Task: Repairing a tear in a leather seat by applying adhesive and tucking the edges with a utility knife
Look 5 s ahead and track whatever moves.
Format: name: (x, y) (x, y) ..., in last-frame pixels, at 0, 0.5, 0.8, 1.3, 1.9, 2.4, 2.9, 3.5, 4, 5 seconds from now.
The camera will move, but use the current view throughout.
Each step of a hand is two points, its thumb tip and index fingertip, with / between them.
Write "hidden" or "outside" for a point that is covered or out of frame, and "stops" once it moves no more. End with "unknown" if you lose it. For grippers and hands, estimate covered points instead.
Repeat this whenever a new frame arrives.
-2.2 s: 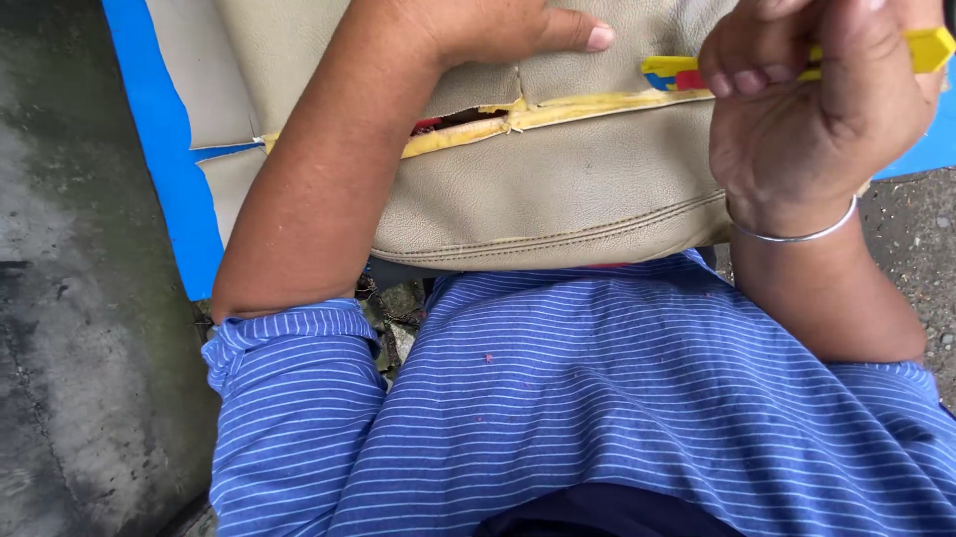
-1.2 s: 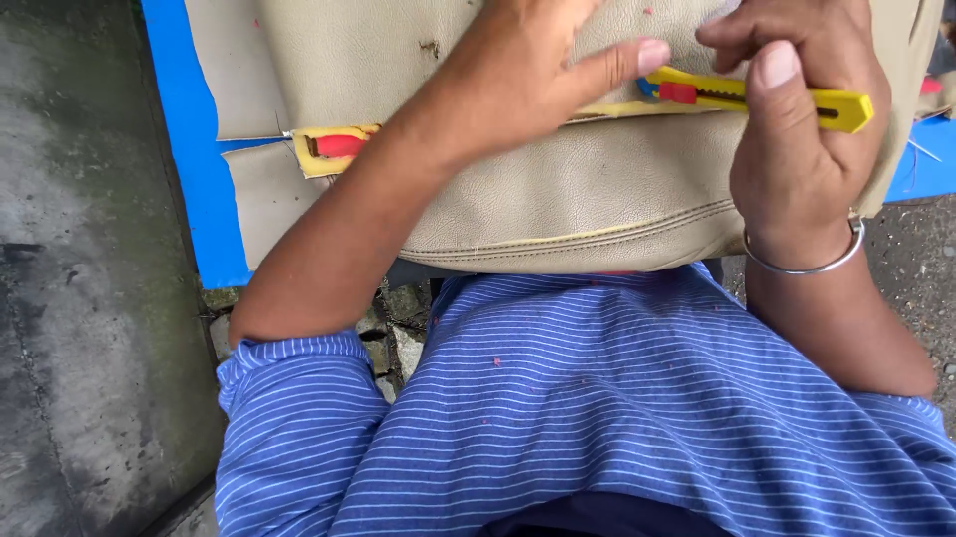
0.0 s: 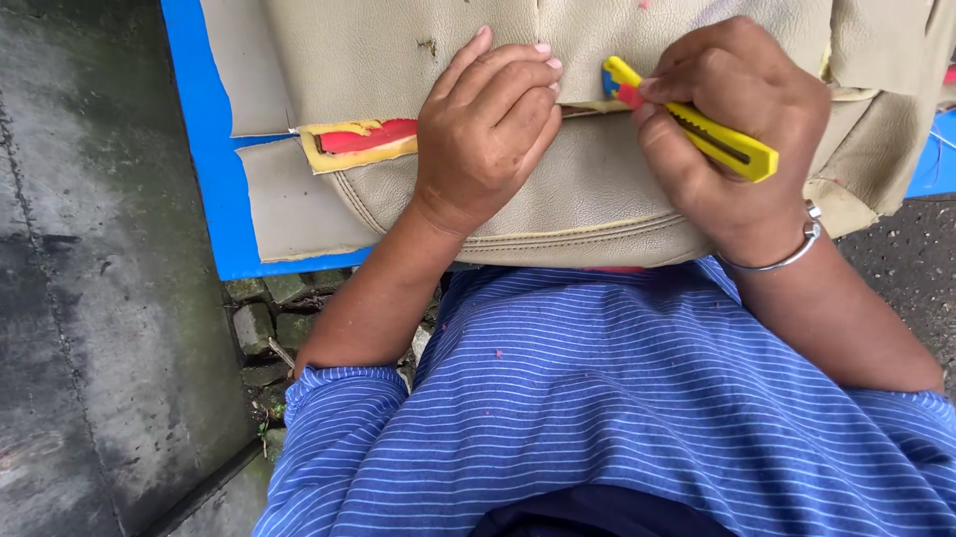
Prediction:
yellow utility knife: (693, 122) (776, 109) (845, 98) (829, 134) (846, 146) (808, 159) (873, 148) outside (750, 93) (525, 108)
left hand: (553, 80)/(554, 92) (553, 80)/(554, 98) (603, 77)/(626, 57) (650, 56)/(632, 89) (708, 33)/(700, 53) (710, 56)/(678, 80) (770, 33)/(745, 66) (602, 121)/(619, 9) (546, 67)/(555, 68) (460, 114)/(420, 54)
right hand: (648, 93)/(649, 96) (715, 77)/(722, 84) (776, 60)/(797, 77) (764, 90)/(780, 106) (800, 107)/(816, 118) (787, 119)/(797, 131) (841, 103)/(858, 109) (919, 81)/(929, 68) (693, 63)/(699, 70) (495, 109)/(477, 107)

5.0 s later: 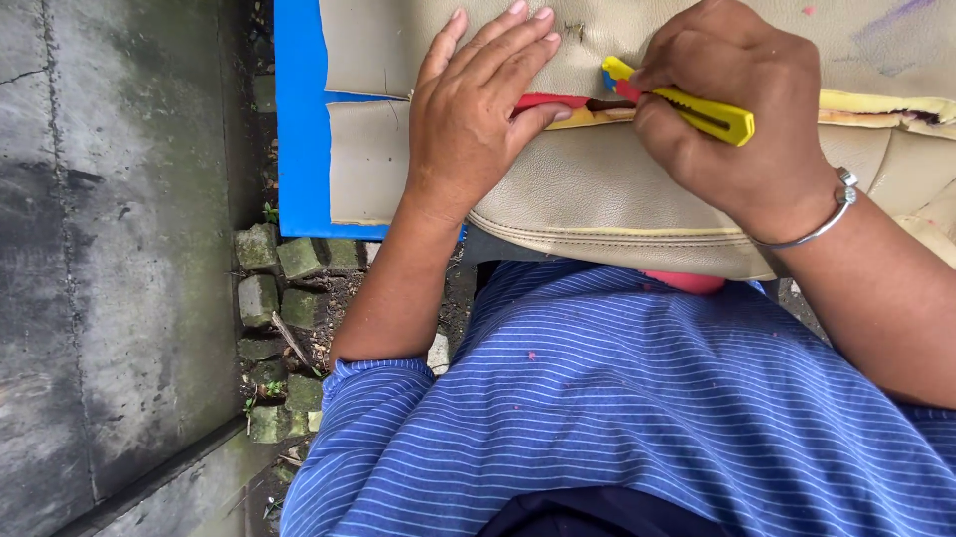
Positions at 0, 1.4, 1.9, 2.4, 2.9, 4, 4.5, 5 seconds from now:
yellow utility knife: (680, 101) (588, 114) (778, 60) (740, 81) outside (910, 133) (915, 211) (798, 190)
left hand: (575, 106)/(556, 39) (436, 68)/(404, 25) (573, 106)/(562, 12) (538, 99)/outside (705, 114)/(770, 13) (761, 103)/(806, 54) (761, 120)/(808, 53) (798, 114)/(881, 68)
right hand: (646, 98)/(628, 93) (605, 129)/(555, 130) (752, 80)/(762, 4) (706, 107)/(731, 9) outside (905, 98)/(889, 52) (863, 137)/(888, 136) (802, 159)/(829, 137)

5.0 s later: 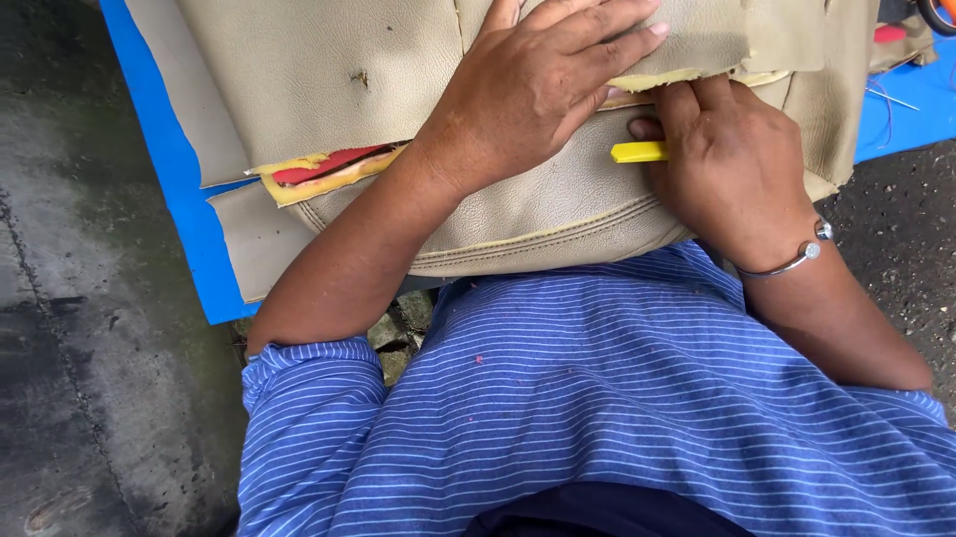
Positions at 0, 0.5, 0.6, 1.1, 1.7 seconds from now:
yellow utility knife: (651, 151) (723, 153) (730, 152) (730, 134) (755, 129)
left hand: (611, 85)/(658, 27) (628, 79)/(659, 28) (654, 102)/(659, 32) (657, 109)/(669, 59) (632, 142)/(643, 43)
right hand: (645, 120)/(661, 94) (696, 144)/(688, 95) (705, 150)/(701, 102) (688, 91)/(710, 65) (726, 79)/(741, 64)

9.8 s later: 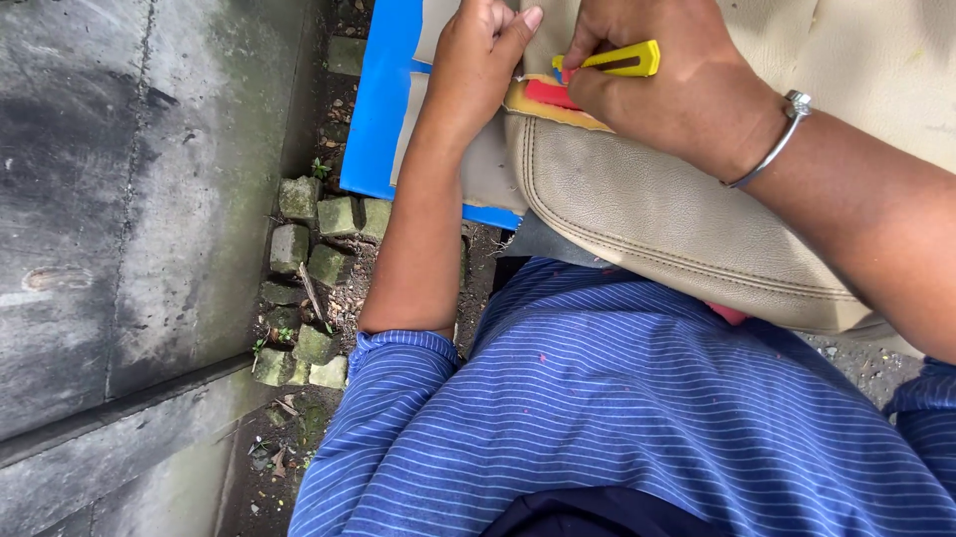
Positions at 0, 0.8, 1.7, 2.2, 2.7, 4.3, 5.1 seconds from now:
yellow utility knife: (609, 61) hidden (625, 95) (644, 105) hidden (885, 161) outside
left hand: (534, 14)/(508, 34) (556, 99)/(514, 4) (564, 87)/outside (533, 81)/outside (664, 126)/(718, 25) (738, 102)/(767, 96) (772, 102)/(784, 102)

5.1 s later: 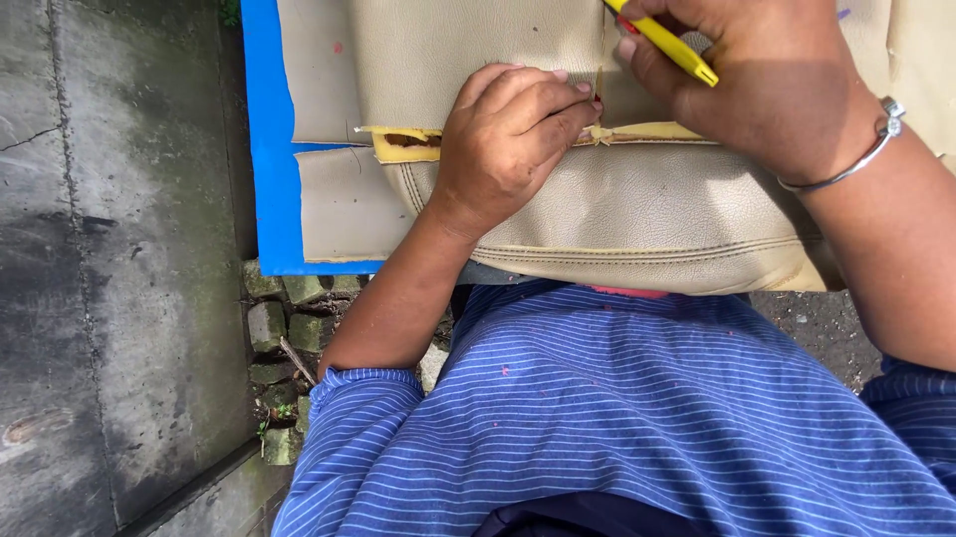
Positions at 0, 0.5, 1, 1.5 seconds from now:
yellow utility knife: (746, 139) (787, 134) (760, 153) (754, 174)
left hand: (587, 113)/(597, 110) (618, 143)/(613, 76) (615, 110)/(603, 123) (613, 116)/(603, 126)

